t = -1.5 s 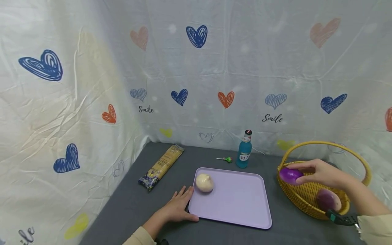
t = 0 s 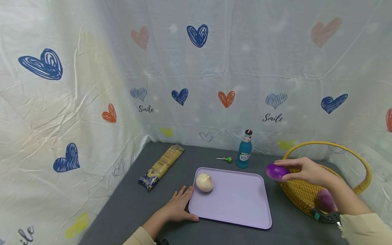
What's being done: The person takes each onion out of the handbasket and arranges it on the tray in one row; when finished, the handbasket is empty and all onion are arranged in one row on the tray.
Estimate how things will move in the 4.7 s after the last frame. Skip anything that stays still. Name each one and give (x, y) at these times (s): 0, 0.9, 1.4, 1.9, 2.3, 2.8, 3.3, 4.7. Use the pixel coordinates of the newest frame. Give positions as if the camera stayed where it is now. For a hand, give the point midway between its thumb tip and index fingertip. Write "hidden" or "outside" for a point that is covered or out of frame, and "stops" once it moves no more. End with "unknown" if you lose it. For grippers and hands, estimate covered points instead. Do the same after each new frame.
dark purple onion: (277, 172) (267, 172) (263, 173) (259, 174) (254, 174) (247, 174) (241, 175) (226, 182)
right hand: (278, 171) (268, 172) (263, 174) (259, 175) (255, 174) (247, 175) (242, 176) (224, 184)

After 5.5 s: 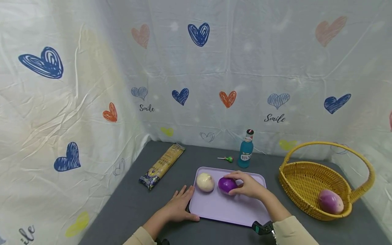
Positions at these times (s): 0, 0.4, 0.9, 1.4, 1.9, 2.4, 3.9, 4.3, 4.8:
right hand: (225, 185) (225, 184) (225, 186) (225, 184) (227, 181) (235, 175) (267, 171) (276, 172) (291, 177)

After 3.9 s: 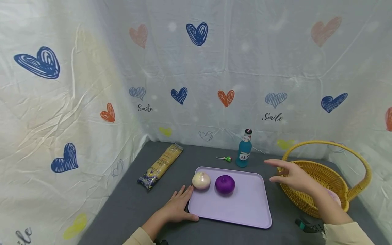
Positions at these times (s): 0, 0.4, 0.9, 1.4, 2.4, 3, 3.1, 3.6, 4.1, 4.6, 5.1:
light purple and white onion: (332, 199) (332, 199) (332, 199) (332, 199) (329, 200) (324, 197) (322, 195) (312, 184) (302, 181) (297, 180) (286, 183)
right hand: (266, 171) (275, 171) (289, 176) (303, 182) (319, 196) (319, 196) (318, 193) (307, 183) (299, 178) (293, 178) (282, 181)

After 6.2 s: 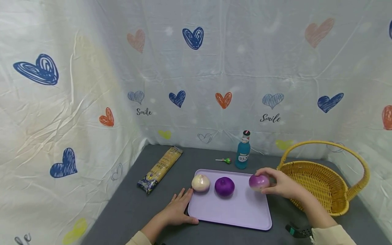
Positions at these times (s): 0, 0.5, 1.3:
light purple and white onion: (259, 182) (252, 188) hidden
right hand: (258, 184) (251, 188) unknown

